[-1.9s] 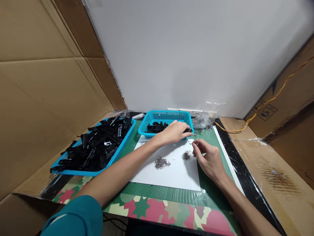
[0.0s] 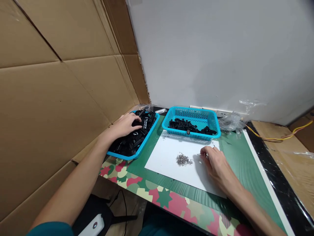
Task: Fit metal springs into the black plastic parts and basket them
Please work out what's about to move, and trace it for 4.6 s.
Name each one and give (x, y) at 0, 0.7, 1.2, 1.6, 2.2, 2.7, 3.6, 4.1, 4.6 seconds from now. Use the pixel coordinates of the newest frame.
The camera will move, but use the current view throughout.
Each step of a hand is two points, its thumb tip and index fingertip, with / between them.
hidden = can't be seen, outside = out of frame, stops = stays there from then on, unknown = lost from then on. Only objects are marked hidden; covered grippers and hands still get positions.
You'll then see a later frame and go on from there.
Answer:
black plastic part: hidden (131, 111) (188, 133) (209, 142) (205, 144) (207, 145) (206, 147) (208, 147) (209, 149)
thin metal pick tool: hidden (212, 145) (214, 143) (222, 139) (209, 157) (207, 159) (210, 161) (208, 160) hidden
left hand: (142, 125)/(141, 123) (132, 109)/(130, 110) (187, 136)/(182, 134) (205, 141)/(200, 144) (202, 146)/(201, 148) (205, 151)/(206, 151) (204, 152)/(201, 153) (205, 153)/(201, 154) (202, 146)/(202, 158)
right hand: (203, 155)/(201, 158) (213, 149)/(210, 146) (214, 147)/(211, 143) (220, 144)/(219, 138) (215, 154)/(210, 151) (211, 157)/(204, 155) (213, 157)/(207, 156) (210, 157)/(205, 157) (213, 156)/(207, 154)

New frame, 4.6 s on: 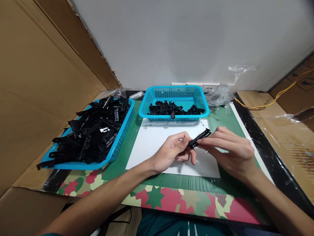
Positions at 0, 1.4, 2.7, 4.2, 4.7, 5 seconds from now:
black plastic part: (199, 138) (196, 151) (184, 126) (189, 131) (194, 145) (195, 151)
thin metal pick tool: hidden hidden (214, 131) (202, 151) (216, 130) (209, 138)
left hand: (191, 136)/(192, 148) (194, 154)/(194, 154) (184, 137)/(180, 132) (190, 145)/(191, 145) (193, 150)/(197, 141) (200, 162)/(198, 155)
right hand: (204, 144)/(197, 145) (193, 142)/(200, 142) (206, 133)/(207, 135) (197, 144)/(192, 145) (207, 129)/(208, 133) (200, 142)/(205, 146)

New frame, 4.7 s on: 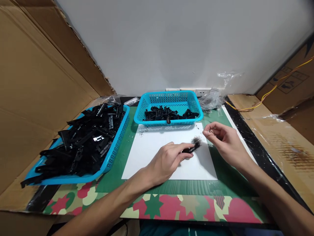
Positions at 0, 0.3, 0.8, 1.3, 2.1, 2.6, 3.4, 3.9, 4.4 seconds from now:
black plastic part: (191, 149) (193, 155) (192, 154) (193, 155) (193, 154) (193, 153) (170, 117) (183, 113) hidden
thin metal pick tool: (210, 133) (205, 141) (203, 143) (203, 145) (204, 137) (201, 140) (205, 136) (208, 127) (207, 137)
left hand: (190, 154)/(194, 145) (197, 166)/(196, 158) (196, 162)/(195, 161) (195, 164)/(196, 162) (192, 163)/(196, 161) (191, 161)/(196, 158) (178, 117)/(179, 116) (189, 113)/(185, 115) (127, 107)/(133, 106)
right hand: (203, 133)/(204, 136) (197, 145)/(201, 149) (198, 147)/(199, 150) (197, 148)/(198, 152) (197, 136)/(201, 138) (193, 140)/(201, 143) (199, 136)/(203, 141) (210, 127)/(204, 132) (204, 139)/(204, 141)

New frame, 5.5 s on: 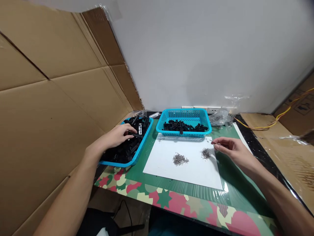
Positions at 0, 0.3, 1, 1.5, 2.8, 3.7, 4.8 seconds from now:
black plastic part: (130, 133) (130, 123) (199, 148) (199, 151) (202, 157) stops
thin metal pick tool: (215, 143) (214, 146) (212, 144) (207, 148) (209, 149) (213, 151) (212, 155)
left hand: (136, 135)/(136, 133) (134, 122)/(134, 124) (198, 139)/(203, 140) (200, 144)/(200, 141) (204, 151)/(201, 146) (204, 151)/(201, 147) (205, 152)/(205, 148)
right hand: (212, 144)/(212, 143) (211, 145)/(212, 145) (209, 145)/(208, 145) (205, 149)/(204, 148) (204, 148)/(202, 146) (208, 149)/(205, 149) (208, 151)/(206, 153)

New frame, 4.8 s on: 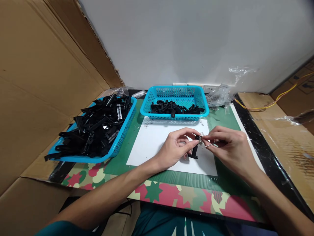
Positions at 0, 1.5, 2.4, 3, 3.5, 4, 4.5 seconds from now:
black plastic part: (195, 147) (194, 148) (197, 139) (196, 148) (196, 148) (195, 148) (176, 116)
thin metal pick tool: (209, 145) (207, 139) hidden hidden (214, 129) (214, 133) hidden
left hand: (201, 142)/(201, 136) (200, 141)/(202, 136) (198, 142)/(198, 130) (193, 150)/(199, 150) (197, 152)/(200, 149) (197, 152)/(200, 149) (175, 121)/(177, 115)
right hand: (204, 140)/(202, 143) (199, 141)/(202, 144) (209, 140)/(204, 138) (214, 126)/(210, 127) (204, 133)/(209, 137) (201, 136)/(211, 142) (199, 136)/(194, 138)

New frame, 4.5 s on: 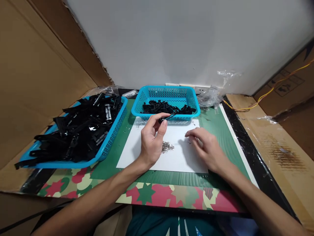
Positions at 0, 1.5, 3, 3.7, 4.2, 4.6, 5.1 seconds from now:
black plastic part: (168, 117) (171, 123) (186, 127) (192, 131) (190, 131) (191, 139) (194, 144)
thin metal pick tool: hidden (186, 144) (198, 145) (197, 151) (195, 145) (197, 141) (199, 136)
left hand: (168, 122)/(169, 116) (174, 126)/(178, 123) (186, 139)/(184, 128) (189, 143)/(182, 137) (191, 143)/(179, 137) (190, 144)/(185, 139) (188, 148)/(190, 144)
right hand: (190, 137)/(186, 138) (181, 145)/(181, 146) (195, 139)/(192, 140) (191, 144)/(189, 148) (192, 142)/(185, 142) (195, 141)/(188, 144) (198, 138)/(191, 138)

